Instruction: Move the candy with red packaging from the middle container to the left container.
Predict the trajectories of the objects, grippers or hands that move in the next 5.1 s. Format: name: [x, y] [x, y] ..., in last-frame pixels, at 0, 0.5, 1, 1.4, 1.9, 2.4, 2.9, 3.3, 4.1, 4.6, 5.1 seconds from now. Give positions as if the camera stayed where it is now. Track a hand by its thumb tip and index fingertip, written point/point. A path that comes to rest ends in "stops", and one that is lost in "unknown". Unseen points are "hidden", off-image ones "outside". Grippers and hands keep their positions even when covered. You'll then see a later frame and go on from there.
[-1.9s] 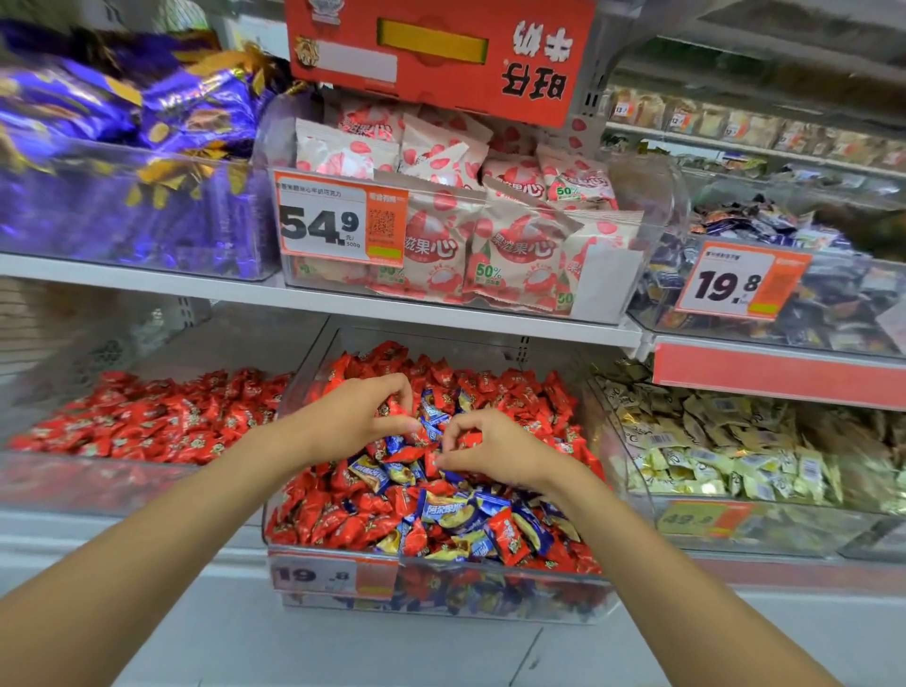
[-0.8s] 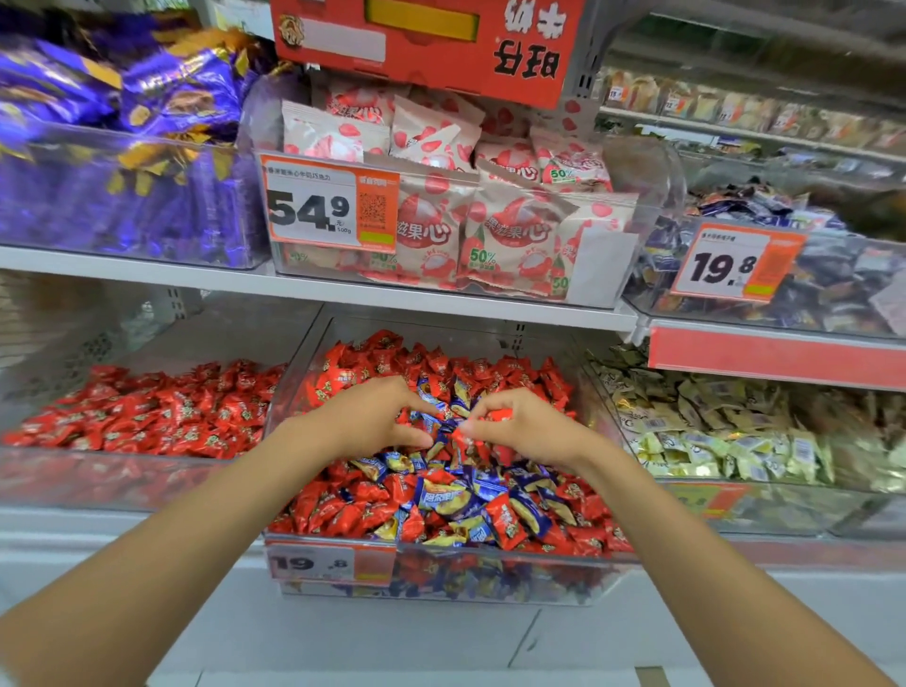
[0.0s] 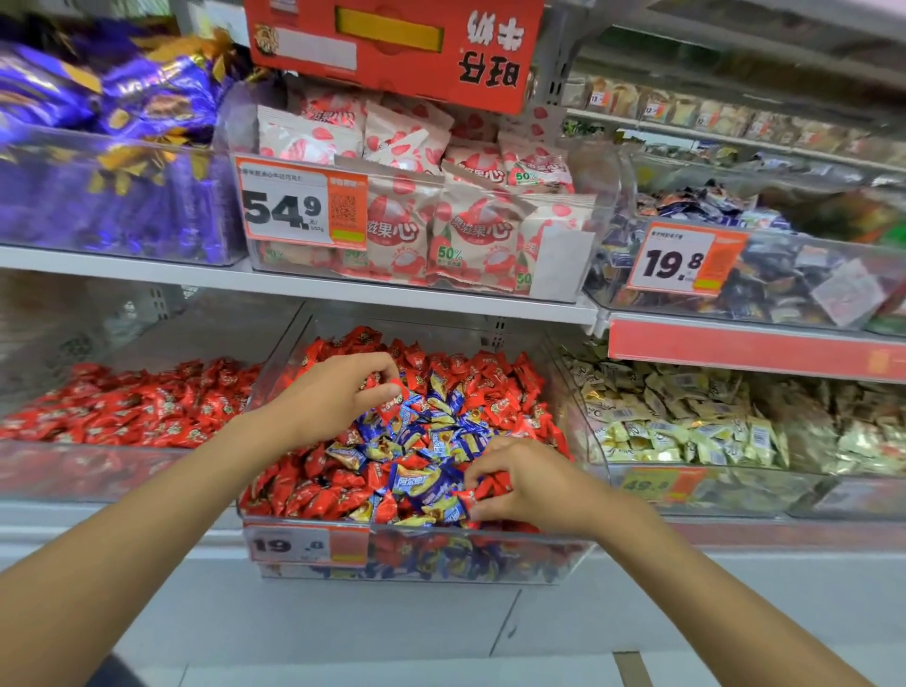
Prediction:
handful of red-wrapped candies: [377, 382] [294, 368] [26, 366] hidden hidden hidden hidden hidden hidden hidden hidden
handful of red-wrapped candies: [490, 487] [449, 384] [179, 357] hidden hidden hidden hidden hidden hidden hidden hidden
handful of red-wrapped candies: hidden hidden hidden hidden hidden [369, 385] [383, 368] [400, 388] [366, 383] [362, 387] [219, 362]
handful of red-wrapped candies: hidden hidden hidden hidden hidden [468, 382] [510, 375] [511, 417] [499, 396] [466, 387] [368, 373]
left hand: [403, 388]/[393, 394] [308, 366]/[306, 365] [75, 385]/[66, 370] [167, 385]/[175, 369] [396, 396]/[396, 351] [394, 402]/[379, 387] [396, 373]/[406, 363] [430, 407]/[424, 406] [393, 401]/[382, 361] [385, 402]/[379, 384] [253, 382]/[242, 368]
right hand: [462, 516]/[462, 491] [420, 394]/[429, 389] [141, 390]/[161, 354] [342, 377]/[333, 366] [485, 398]/[474, 388] [447, 395]/[452, 377] [498, 381]/[482, 362] [494, 427]/[487, 414] [484, 405]/[477, 382] [444, 397]/[446, 393] [345, 386]/[341, 382]

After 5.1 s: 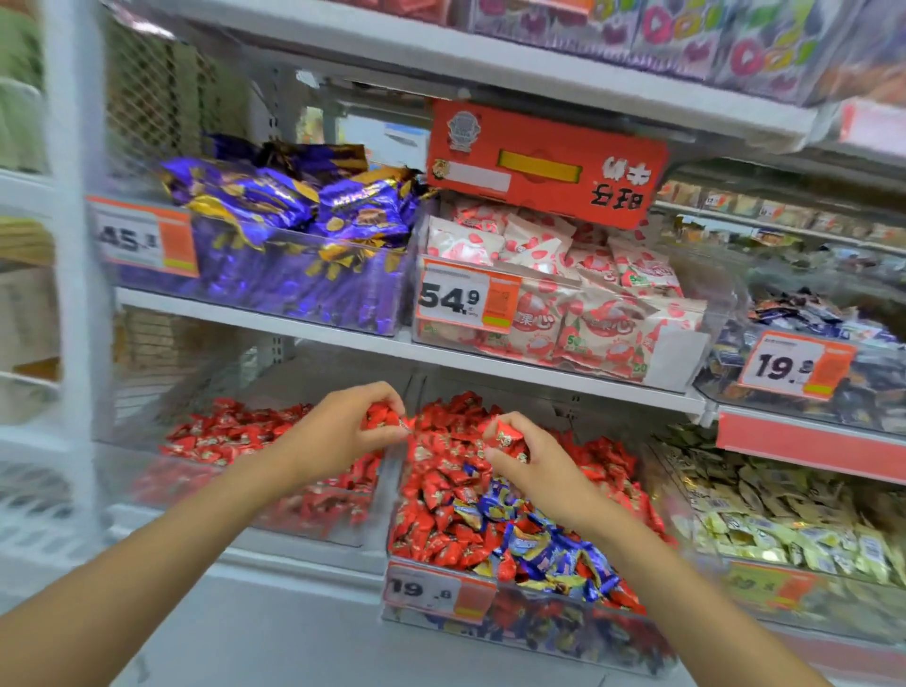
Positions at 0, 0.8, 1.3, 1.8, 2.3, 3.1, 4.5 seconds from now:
handful of red-wrapped candies: hidden hidden hidden hidden hidden [508, 466] [512, 485]
handful of red-wrapped candies: hidden hidden hidden hidden hidden [616, 461] [591, 471]
left hand: [406, 436]/[399, 423] [367, 424]/[372, 385] [506, 449]/[471, 382] [547, 482]/[521, 430] [542, 460]/[544, 425] [533, 476]/[533, 459] [536, 508]/[527, 469]
right hand: [484, 449]/[483, 445] [511, 463]/[512, 461] [655, 537]/[662, 483] [651, 537]/[655, 485] [653, 503]/[651, 467] [589, 449]/[584, 459] [570, 480]/[562, 461]

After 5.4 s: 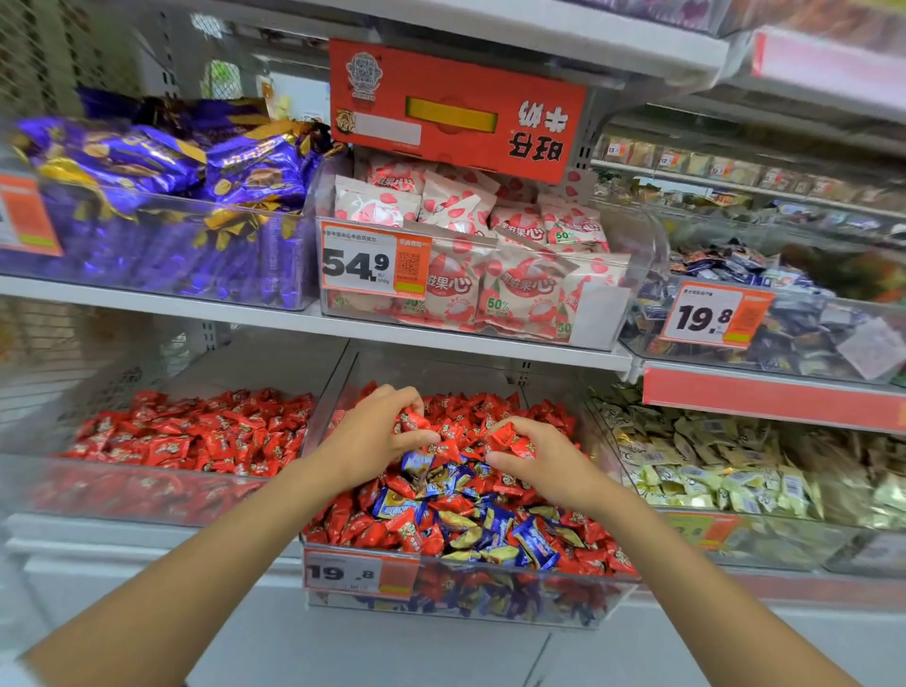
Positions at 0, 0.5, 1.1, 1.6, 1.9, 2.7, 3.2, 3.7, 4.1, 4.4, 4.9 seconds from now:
handful of red-wrapped candies: [412, 422] [356, 402] [158, 405] hidden hidden hidden hidden hidden hidden hidden hidden
handful of red-wrapped candies: [508, 442] [487, 425] [245, 389] hidden hidden hidden hidden hidden hidden hidden hidden
handful of red-wrapped candies: hidden hidden hidden hidden hidden [409, 420] [416, 429] [423, 421] [440, 436] [436, 462] [431, 436]
handful of red-wrapped candies: hidden hidden hidden hidden hidden [481, 427] [545, 427] [529, 482] [558, 441] [520, 476] [536, 445]
left hand: [439, 434]/[421, 420] [387, 413]/[369, 409] [193, 405]/[181, 400] [377, 414]/[381, 397] [436, 481]/[430, 445] [418, 409]/[431, 404] [422, 437]/[418, 427] [443, 430]/[443, 423] [457, 447]/[462, 437] [454, 478]/[459, 454] [455, 450]/[456, 433]
right hand: [483, 451]/[482, 437] [457, 432]/[468, 437] [212, 406]/[237, 385] [467, 431]/[456, 425] [517, 438]/[507, 434] [457, 435]/[470, 432] [539, 417]/[525, 416] [500, 497]/[504, 467] [542, 445]/[525, 434] [492, 489]/[489, 473] [523, 449]/[512, 419]

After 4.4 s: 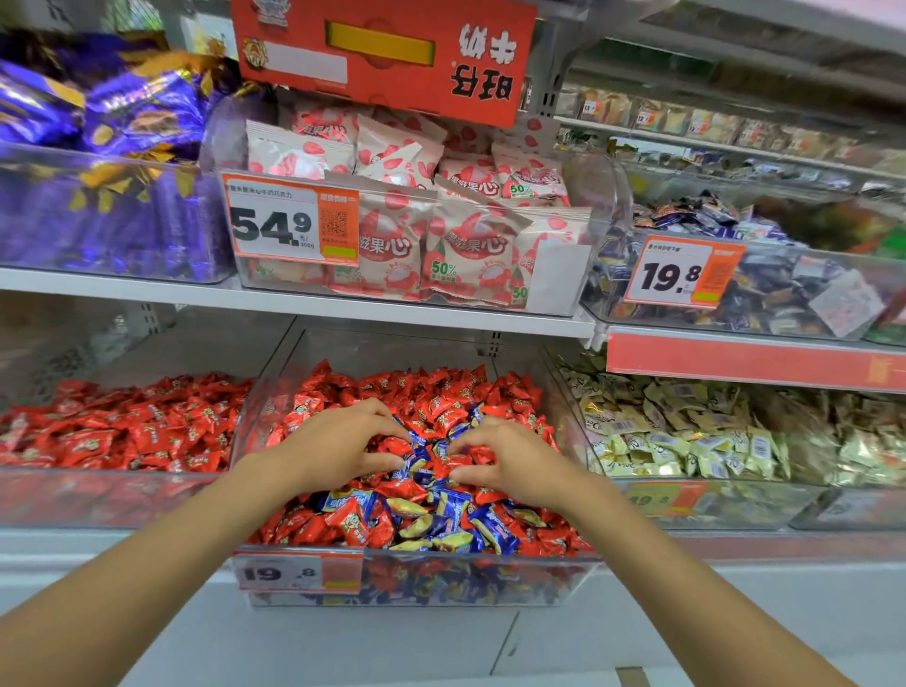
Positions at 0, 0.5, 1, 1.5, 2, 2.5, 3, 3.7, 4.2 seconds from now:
handful of red-wrapped candies: [388, 445] [379, 417] [253, 379] [13, 393] hidden hidden hidden hidden hidden
handful of red-wrapped candies: [478, 455] [495, 421] [408, 406] [159, 382] hidden hidden hidden hidden hidden
handful of red-wrapped candies: hidden hidden hidden hidden hidden hidden [386, 466] [398, 489] [450, 395]
handful of red-wrapped candies: hidden hidden hidden hidden hidden [500, 450] [519, 496] [550, 438] [519, 398]
left hand: [406, 461]/[415, 434] [405, 431]/[407, 413] [284, 394]/[285, 379] [59, 388]/[57, 382] [336, 417]/[342, 393] [387, 467]/[387, 460] [424, 492]/[423, 482] [417, 516]/[429, 483] [472, 419]/[455, 362]
right hand: [448, 471]/[447, 453] [480, 426]/[469, 395] [382, 409]/[376, 387] [120, 407]/[148, 366] [427, 426]/[420, 417] [484, 456]/[484, 450] [502, 511]/[493, 490] [538, 433]/[507, 424] [508, 395]/[494, 392]

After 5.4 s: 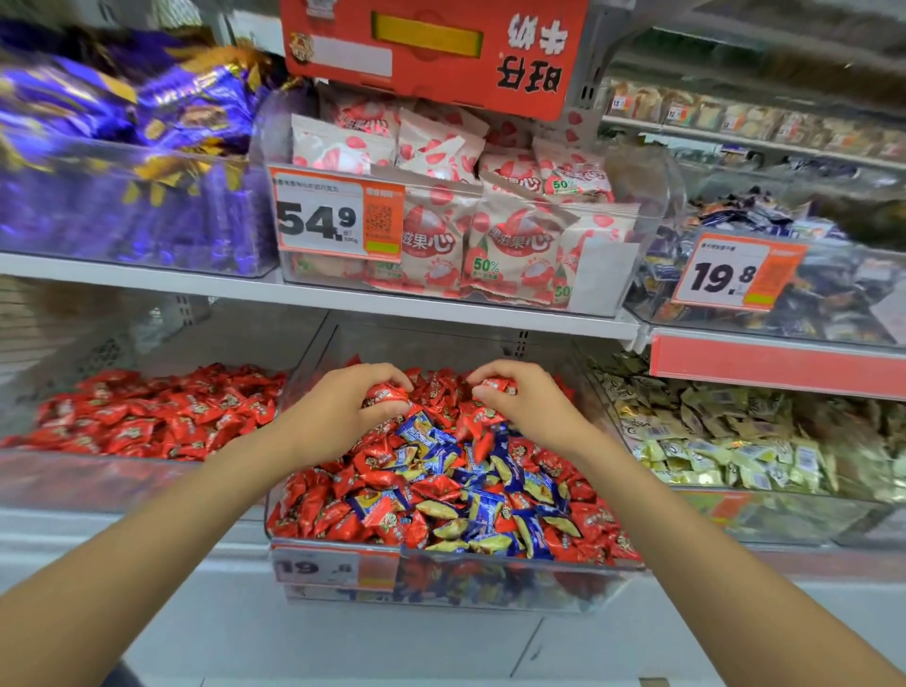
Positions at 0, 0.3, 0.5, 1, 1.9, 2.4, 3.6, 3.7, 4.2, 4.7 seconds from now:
handful of red-wrapped candies: [385, 395] [347, 388] [218, 372] hidden hidden hidden hidden hidden hidden hidden
handful of red-wrapped candies: [494, 388] [488, 405] [378, 382] hidden hidden hidden hidden hidden hidden hidden
handful of red-wrapped candies: hidden hidden hidden hidden [400, 415] [441, 404] [388, 386] [389, 394] [380, 428] [369, 394]
handful of red-wrapped candies: hidden hidden hidden hidden [472, 437] [530, 397] [486, 392] [496, 399] [523, 421] [501, 420]
left hand: [410, 405]/[416, 390] [374, 397]/[382, 381] [246, 386]/[252, 372] [140, 408]/[149, 383] [423, 439]/[419, 417] [457, 417]/[454, 407] [389, 396]/[411, 367] [391, 395]/[414, 384] [392, 450]/[392, 421] [398, 410]/[394, 392]
right hand: [473, 388]/[464, 382] [460, 408]/[454, 389] [346, 387]/[345, 369] [206, 371]/[215, 355] [453, 448]/[451, 420] [513, 396]/[509, 375] [467, 406]/[463, 395] [476, 412]/[464, 394] [498, 432]/[487, 415] [475, 430]/[466, 409]

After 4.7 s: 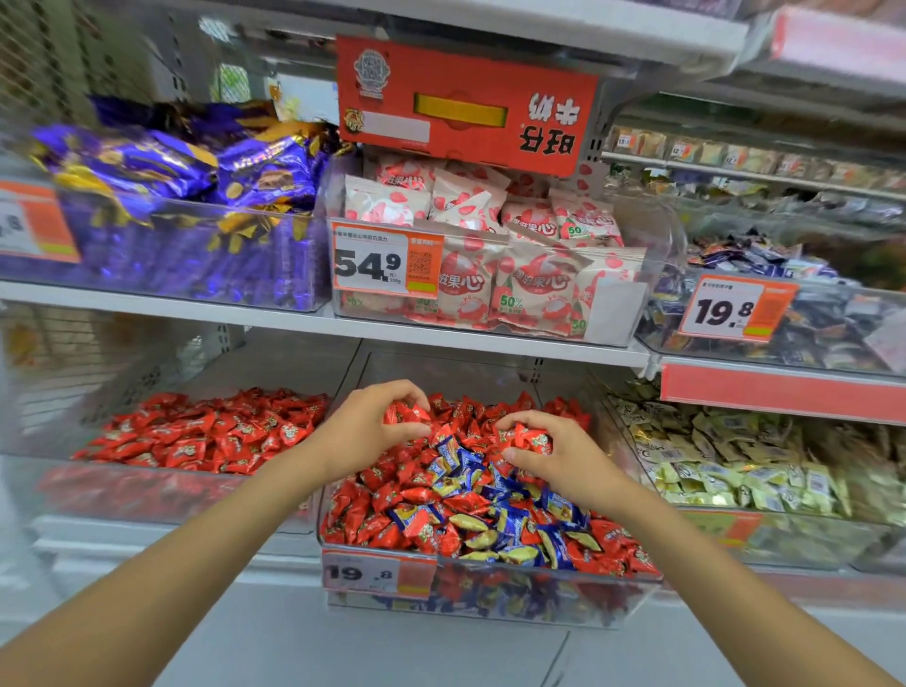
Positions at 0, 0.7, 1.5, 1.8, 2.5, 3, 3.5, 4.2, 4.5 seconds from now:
handful of red-wrapped candies: [406, 415] [174, 393] hidden hidden hidden hidden hidden hidden hidden
handful of red-wrapped candies: [525, 441] [267, 381] hidden hidden hidden hidden hidden hidden hidden
handful of red-wrapped candies: hidden hidden [383, 495] [446, 448] hidden hidden hidden hidden hidden
handful of red-wrapped candies: hidden hidden hidden hidden [449, 454] [444, 439] [460, 459] [432, 436] [427, 446]
handful of red-wrapped candies: hidden hidden hidden hidden hidden [534, 433] [540, 448] [512, 469] [510, 459]
left hand: [433, 430]/[429, 413] [199, 402]/[197, 384] [354, 435]/[355, 397] [354, 433]/[357, 396] [458, 473]/[463, 430] [459, 455]/[470, 429] [482, 495]/[478, 438] [462, 454]/[462, 423] [451, 458]/[460, 449]
right hand: [501, 449]/[493, 430] [240, 410]/[245, 370] [360, 528]/[349, 464] [433, 470]/[434, 428] [539, 429]/[526, 425] [525, 429]/[509, 419] [518, 459]/[541, 454] [478, 493]/[476, 453] [484, 479]/[492, 469]

